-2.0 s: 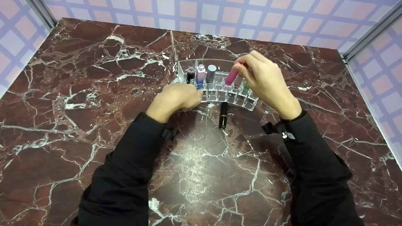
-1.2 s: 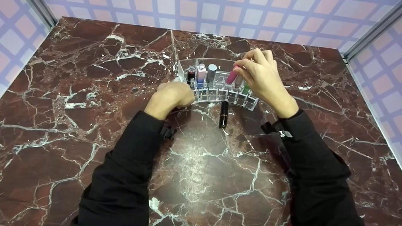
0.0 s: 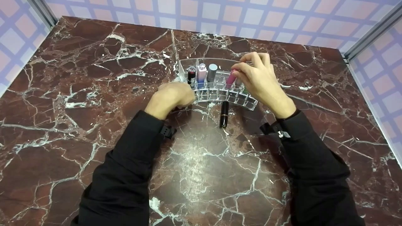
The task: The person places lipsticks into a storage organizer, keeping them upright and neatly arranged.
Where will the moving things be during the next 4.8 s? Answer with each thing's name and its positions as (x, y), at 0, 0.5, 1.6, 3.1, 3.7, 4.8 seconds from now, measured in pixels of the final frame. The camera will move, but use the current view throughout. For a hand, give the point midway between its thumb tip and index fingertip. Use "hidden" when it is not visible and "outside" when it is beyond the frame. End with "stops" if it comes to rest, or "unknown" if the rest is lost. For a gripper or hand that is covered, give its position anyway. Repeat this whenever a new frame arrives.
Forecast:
left hand: (182, 99) (182, 100) (183, 100) (182, 99) (184, 100) (192, 98)
right hand: (231, 70) (231, 69) (253, 52) (251, 106) stops

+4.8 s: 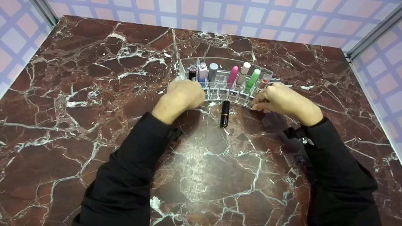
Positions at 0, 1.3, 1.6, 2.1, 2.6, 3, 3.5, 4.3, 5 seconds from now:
black lipstick with gold band: (225, 114) (225, 116) (221, 119) (219, 120) (219, 120) (219, 119) (226, 115) (232, 87) (235, 81)
left hand: (193, 97) (224, 104) (217, 108) (216, 109) (216, 107) (215, 106) (221, 101) (225, 78) (227, 72)

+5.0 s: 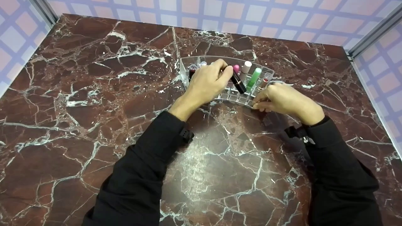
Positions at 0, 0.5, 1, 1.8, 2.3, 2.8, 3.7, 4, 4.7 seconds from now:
black lipstick with gold band: (236, 80) (235, 81) (236, 81) (237, 85) (238, 85) (238, 88) (236, 92) stops
left hand: (228, 71) (228, 71) (229, 71) (230, 74) (231, 75) (232, 76) (234, 79) (237, 80) (238, 79)
right hand: (251, 105) (252, 105) (246, 91) (241, 95) (243, 97) (241, 101) (238, 105) (236, 105) (235, 105)

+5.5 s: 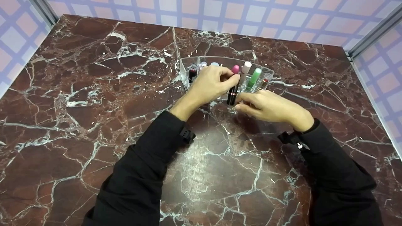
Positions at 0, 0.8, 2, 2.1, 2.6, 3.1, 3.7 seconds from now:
black lipstick with gold band: (233, 91) (231, 82) (223, 70) stops
left hand: (236, 78) (233, 70) (224, 62) stops
right hand: (235, 105) (235, 103) (247, 103) stops

